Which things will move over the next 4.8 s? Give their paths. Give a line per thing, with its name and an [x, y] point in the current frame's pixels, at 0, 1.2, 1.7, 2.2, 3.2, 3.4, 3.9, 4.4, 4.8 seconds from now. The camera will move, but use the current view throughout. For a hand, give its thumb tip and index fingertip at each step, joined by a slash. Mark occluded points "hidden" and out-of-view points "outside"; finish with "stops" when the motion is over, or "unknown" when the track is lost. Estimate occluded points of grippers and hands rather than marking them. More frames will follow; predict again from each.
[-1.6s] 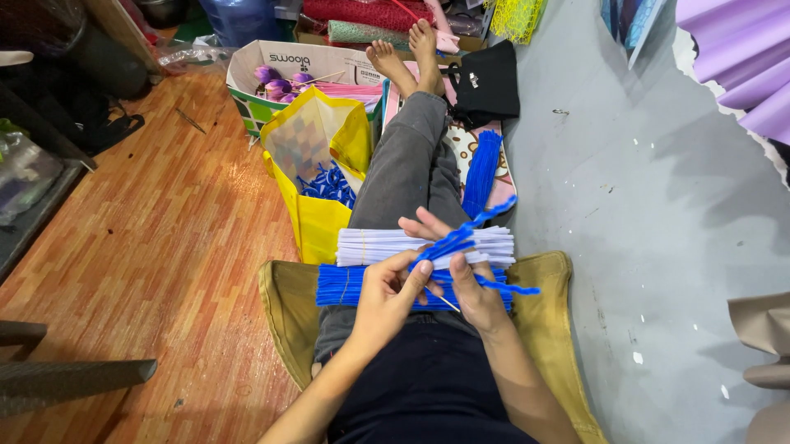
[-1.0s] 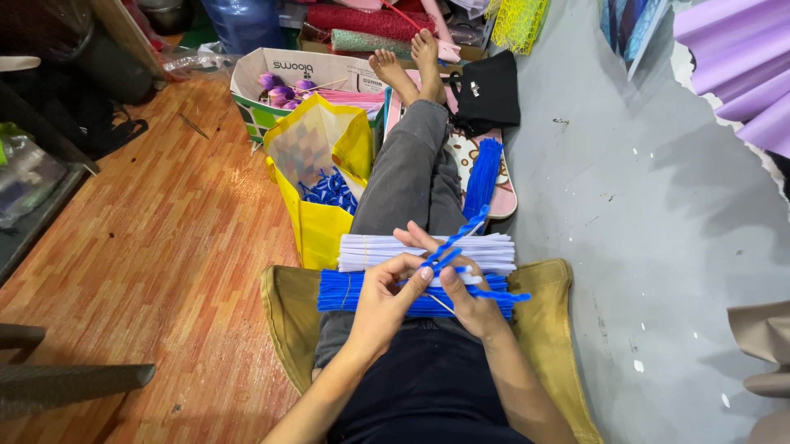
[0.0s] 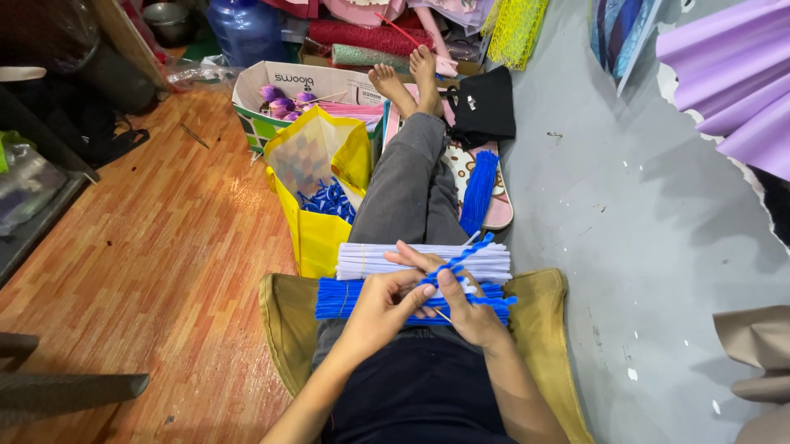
blue and white pipe-cleaner petal: [452, 274] [449, 266] [462, 293] [460, 293] [418, 290] [415, 286] [415, 283] [417, 264] [418, 266]
left hand: [440, 284]/[443, 293] [433, 281]/[439, 279] [448, 320]/[451, 332] [432, 278]/[434, 309] [403, 266]/[391, 304] [406, 268]/[396, 297] [406, 267]/[402, 285] [415, 269]/[411, 268] [417, 270]/[411, 267]
right hand: [438, 271]/[393, 244] [472, 247]/[468, 248] [410, 295]/[410, 324] [457, 271]/[402, 248] [433, 283]/[432, 268] [428, 280]/[428, 266] [432, 281]/[433, 267] [435, 266]/[438, 255] [434, 265]/[438, 255]

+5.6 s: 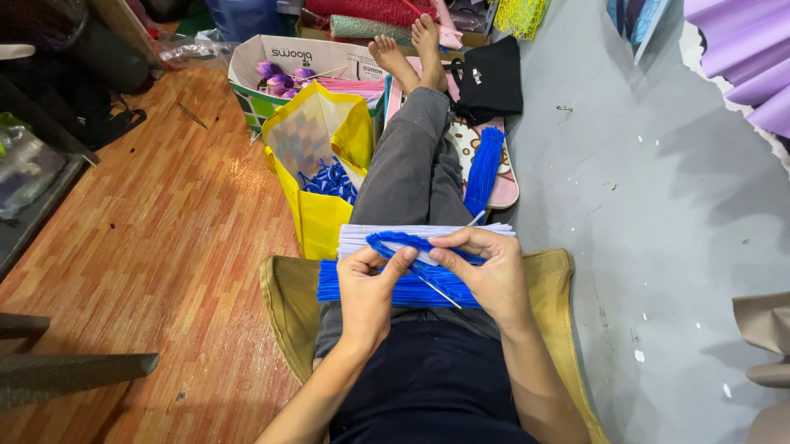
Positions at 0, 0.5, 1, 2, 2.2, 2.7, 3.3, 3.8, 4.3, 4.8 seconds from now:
left hand: [411, 251]/[406, 253] [404, 247]/[401, 254] [400, 239]/[398, 255] [426, 261]/[420, 264] [421, 256]/[417, 262] [424, 249]/[418, 257] [426, 255]/[416, 268] [431, 260]/[420, 270] [430, 255]/[422, 266] [421, 249]/[419, 248]
right hand: [430, 251]/[432, 240] [424, 249]/[427, 236] [412, 254]/[417, 238] [430, 258]/[430, 251] [429, 259]/[428, 251] [429, 260]/[424, 249] [435, 252]/[435, 250] [439, 250]/[442, 246] [438, 260]/[440, 256] [425, 270]/[428, 251]

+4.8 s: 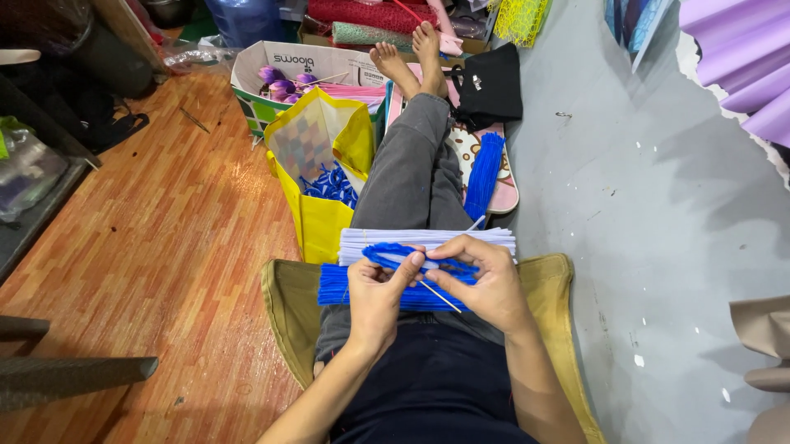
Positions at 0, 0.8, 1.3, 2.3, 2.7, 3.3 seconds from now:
blue and white pipe-cleaner petal: [413, 258] [393, 244] [387, 247] [367, 245] [387, 254] [394, 247]
left hand: [424, 252]/[421, 252] [393, 237]/[391, 232] [393, 234]/[392, 232] [377, 234]/[370, 235] [407, 252]/[403, 254] [401, 239]/[401, 243]
right hand: [427, 274]/[430, 255] [438, 264]/[439, 253] [429, 252]/[426, 253] [377, 267]/[384, 266] [420, 236]/[419, 237] [403, 251]/[403, 260]

